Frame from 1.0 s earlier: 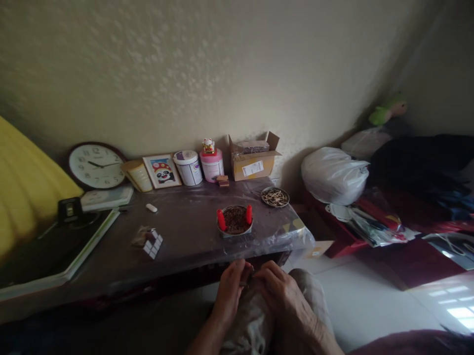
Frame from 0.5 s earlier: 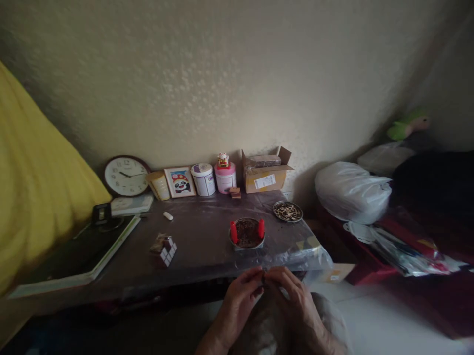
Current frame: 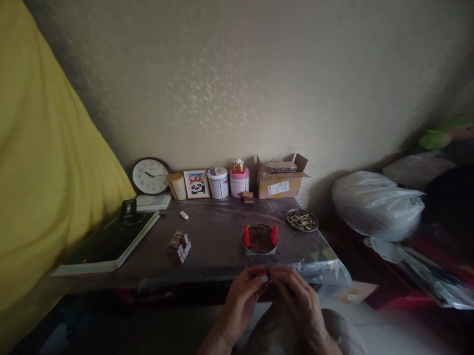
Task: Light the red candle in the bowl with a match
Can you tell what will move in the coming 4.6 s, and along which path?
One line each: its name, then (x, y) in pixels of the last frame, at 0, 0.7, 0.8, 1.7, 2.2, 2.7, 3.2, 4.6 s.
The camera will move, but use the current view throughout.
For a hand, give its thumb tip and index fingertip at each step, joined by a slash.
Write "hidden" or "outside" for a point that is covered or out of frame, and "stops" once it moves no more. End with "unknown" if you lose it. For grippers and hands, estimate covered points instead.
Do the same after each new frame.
small matchbox: (264, 277) (255, 275) (252, 273) (254, 275) (250, 271) (238, 268) (229, 270) (223, 271)
wooden match: hidden (265, 267) (278, 266) (264, 268) (285, 252) (290, 240) (271, 234) (249, 226)
left hand: (260, 278)/(262, 269) (251, 270)/(253, 267) (249, 268)/(251, 267) (249, 271)/(252, 269) (244, 270)/(247, 269) (233, 269)/(236, 267) (225, 269)/(228, 267) (217, 270)/(222, 269)
right hand: (278, 279)/(271, 278) (278, 273)/(271, 272) (284, 279)/(278, 275) (277, 276)/(272, 276) (292, 255)/(288, 256) (296, 241)/(294, 244) (278, 235)/(276, 238) (254, 227)/(254, 228)

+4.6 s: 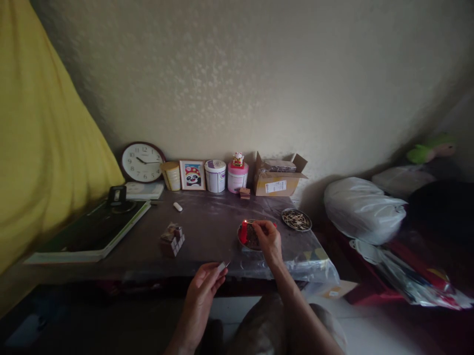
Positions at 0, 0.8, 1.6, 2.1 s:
wooden match: (249, 223) (249, 223) (249, 223) (322, 200)
right hand: (255, 224)/(254, 225) (255, 224)/(253, 226) (254, 225)/(253, 226) (320, 207)/(317, 210)

